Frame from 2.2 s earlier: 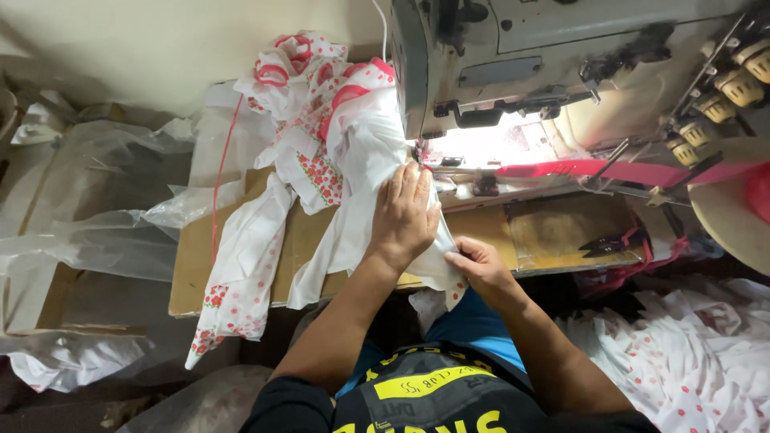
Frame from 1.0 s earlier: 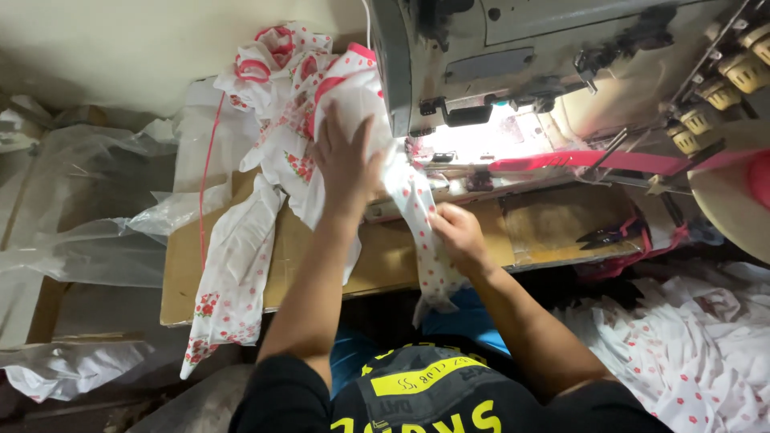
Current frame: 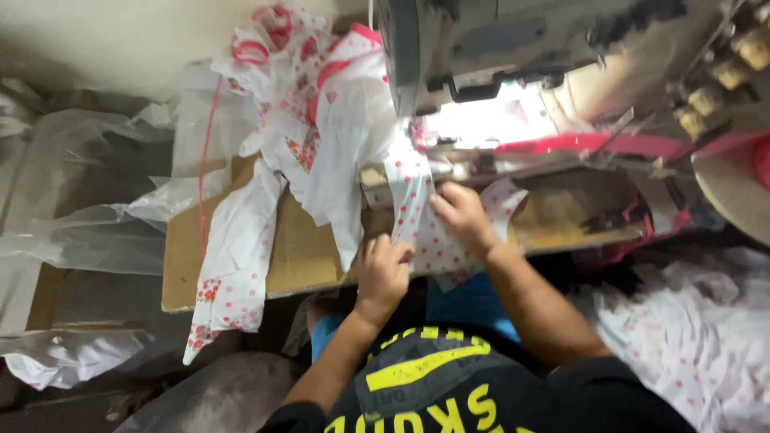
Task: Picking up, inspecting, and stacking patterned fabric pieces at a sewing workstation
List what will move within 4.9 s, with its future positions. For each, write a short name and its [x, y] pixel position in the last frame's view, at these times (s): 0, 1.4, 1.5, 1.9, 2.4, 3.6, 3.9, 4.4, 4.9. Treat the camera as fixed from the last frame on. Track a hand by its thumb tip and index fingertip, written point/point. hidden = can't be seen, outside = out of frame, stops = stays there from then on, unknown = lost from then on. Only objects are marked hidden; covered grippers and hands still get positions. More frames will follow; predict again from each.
white floral garment piece with pink trim: [395, 183] [348, 92] [347, 80] [387, 221] [407, 223] [373, 212] [376, 219] [389, 206] [401, 191]
left hand: [404, 262]/[409, 258] [386, 118]/[386, 104] [373, 108]/[369, 102] [414, 276]/[431, 237] [399, 332]/[402, 334] [393, 171]/[404, 151] [399, 185]/[413, 167] [407, 179]/[408, 153] [406, 219]/[415, 218]
right hand: [431, 196]/[437, 205] [420, 179]/[415, 159] [423, 184]/[419, 158] [444, 197]/[429, 190] [496, 238]/[494, 236] [395, 210]/[397, 168] [407, 203]/[423, 143] [441, 220]/[438, 223] [464, 203]/[468, 212]

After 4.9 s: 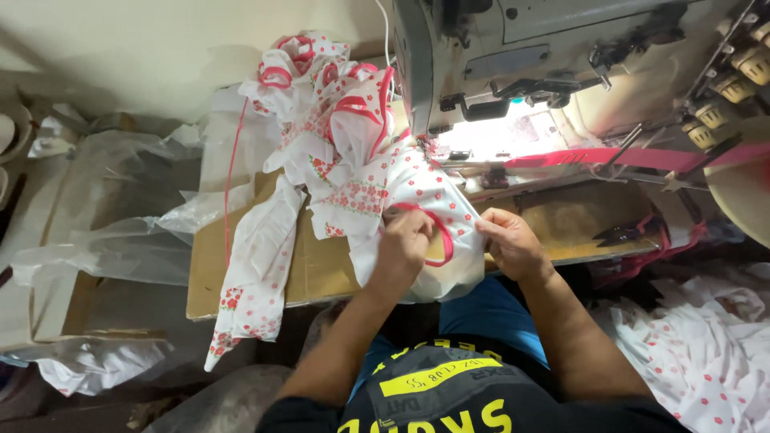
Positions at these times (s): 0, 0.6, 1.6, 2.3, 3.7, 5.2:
white floral garment piece with pink trim: [415, 210] [406, 215] [389, 203] [354, 168] [349, 184] [349, 184]
white fabric piece with red flowers: [259, 271] [259, 271] [259, 271] [248, 267] [288, 381] [287, 333]
left hand: [421, 238]/[429, 237] [393, 151]/[393, 129] [383, 184]/[375, 174] [283, 242]/[274, 229] [216, 421]/[219, 402] [248, 347]/[250, 332]
right hand: [477, 222]/[481, 230] [444, 229]/[445, 235] [454, 199]/[442, 184] [340, 201]/[340, 180] [351, 303]/[336, 302] [349, 324]/[337, 312]

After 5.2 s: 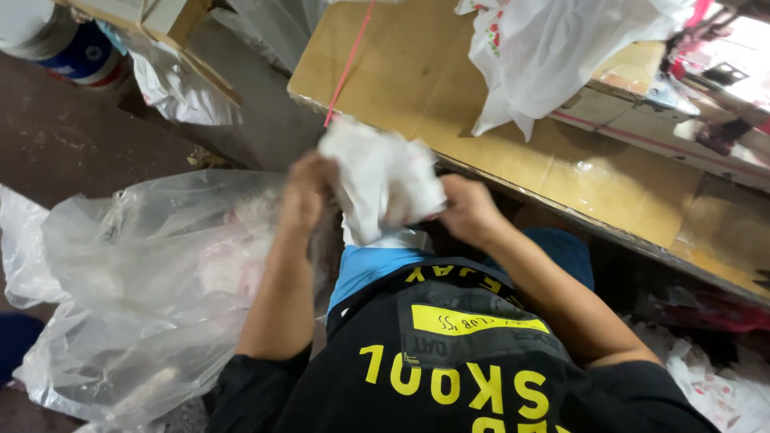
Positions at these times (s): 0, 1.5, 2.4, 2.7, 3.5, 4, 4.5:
white fabric piece with red flowers: [379, 180] [351, 258] [416, 242] stops
white floral fabric panel: hidden hidden hidden hidden hidden [483, 225] [515, 207]
left hand: [336, 170]/[342, 157] [271, 275]/[264, 280] [408, 100]/[409, 86] [406, 87]/[409, 80] [406, 86]/[404, 82] [441, 136]/[461, 114] [420, 66]/[432, 52]
right hand: [432, 209]/[428, 190] [475, 253]/[471, 245] [476, 244]/[472, 236] [481, 196]/[480, 196] [475, 162]/[463, 183] [504, 204]/[500, 209] outside

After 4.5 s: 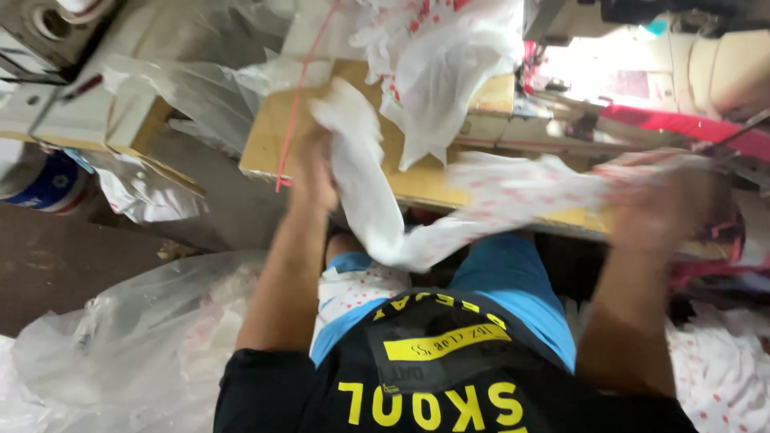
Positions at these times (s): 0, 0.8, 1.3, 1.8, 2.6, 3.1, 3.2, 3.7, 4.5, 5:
white floral fabric panel: [445, 229] [407, 197] [371, 154] [418, 174] [424, 159] [429, 159] [431, 159] [482, 118] [487, 162] [479, 142]
left hand: [338, 135]/[347, 123] [364, 134]/[362, 116] [403, 75]/[388, 37] [476, 100]/[483, 81] [508, 128]/[519, 101] [524, 126]/[529, 91] [516, 126]/[521, 94] [471, 90]/[463, 58] [450, 206]/[463, 203] [449, 187]/[460, 163]
right hand: [645, 174]/[638, 178] [460, 199]/[460, 176] [425, 205]/[424, 182] [491, 210]/[488, 206] [516, 203]/[512, 210] [522, 206]/[517, 213] [520, 202]/[514, 207] [513, 194]/[510, 205] [634, 203]/[632, 198] [522, 167]/[514, 175]

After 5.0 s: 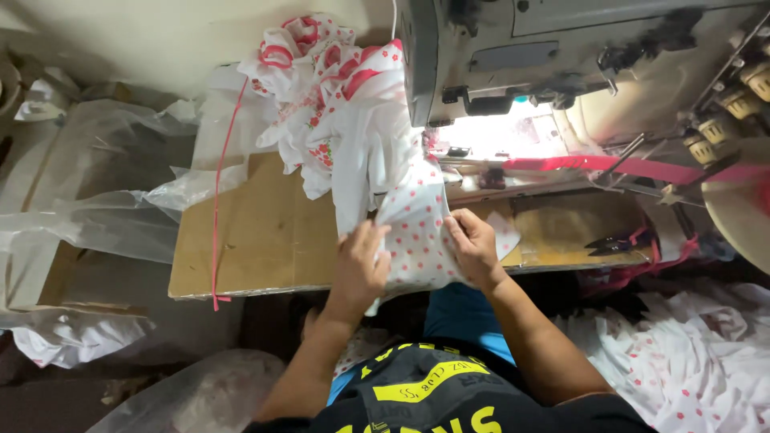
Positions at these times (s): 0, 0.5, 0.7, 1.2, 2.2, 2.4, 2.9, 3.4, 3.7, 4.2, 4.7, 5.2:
white floral fabric panel: [403, 204] [387, 161] [376, 153] [372, 114] [363, 218] [320, 234] [371, 213] [370, 200] [382, 208] [401, 206] [402, 209] [394, 201]
left hand: [387, 253]/[390, 228] [393, 139]/[390, 114] [420, 176]/[417, 159] [374, 123]/[383, 107] [393, 253]/[407, 259] [348, 245]/[367, 232] [409, 200]/[416, 189] [417, 200]/[426, 191] [430, 201]/[436, 199] [414, 199]/[419, 208] [395, 158]/[393, 141] [413, 231]/[419, 215]
right hand: [448, 217]/[444, 226] [446, 207]/[443, 215] [447, 215]/[446, 201] [438, 197]/[431, 172] [429, 264]/[434, 257] [328, 221]/[318, 202] [402, 232]/[399, 228] [419, 211]/[420, 198] [454, 232]/[451, 234] [466, 217]/[469, 221] [442, 229]/[438, 229] [432, 223]/[434, 214]

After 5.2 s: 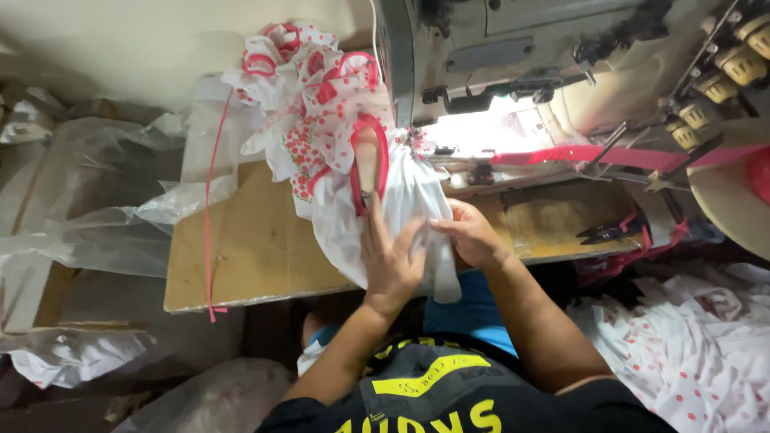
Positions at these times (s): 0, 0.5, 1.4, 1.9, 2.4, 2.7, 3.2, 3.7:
white floral fabric panel: [385, 204] [386, 212] [349, 160] stops
bunch of pink-trimmed floral garments: [286, 75] [286, 75] [279, 61] [282, 84] [236, 135] [257, 112] [175, 139] [208, 135]
left hand: [407, 233]/[411, 217] [370, 244]/[377, 239] [313, 97]/[280, 62] [309, 113]/[311, 98] [142, 92]/[151, 89] [290, 120]/[286, 103] [52, 141]/[40, 143] [287, 117]/[280, 101]
right hand: [425, 224]/[426, 214] [440, 225]/[447, 205] [436, 225]/[427, 210] [441, 235]/[435, 230] [444, 229]/[437, 225] stops

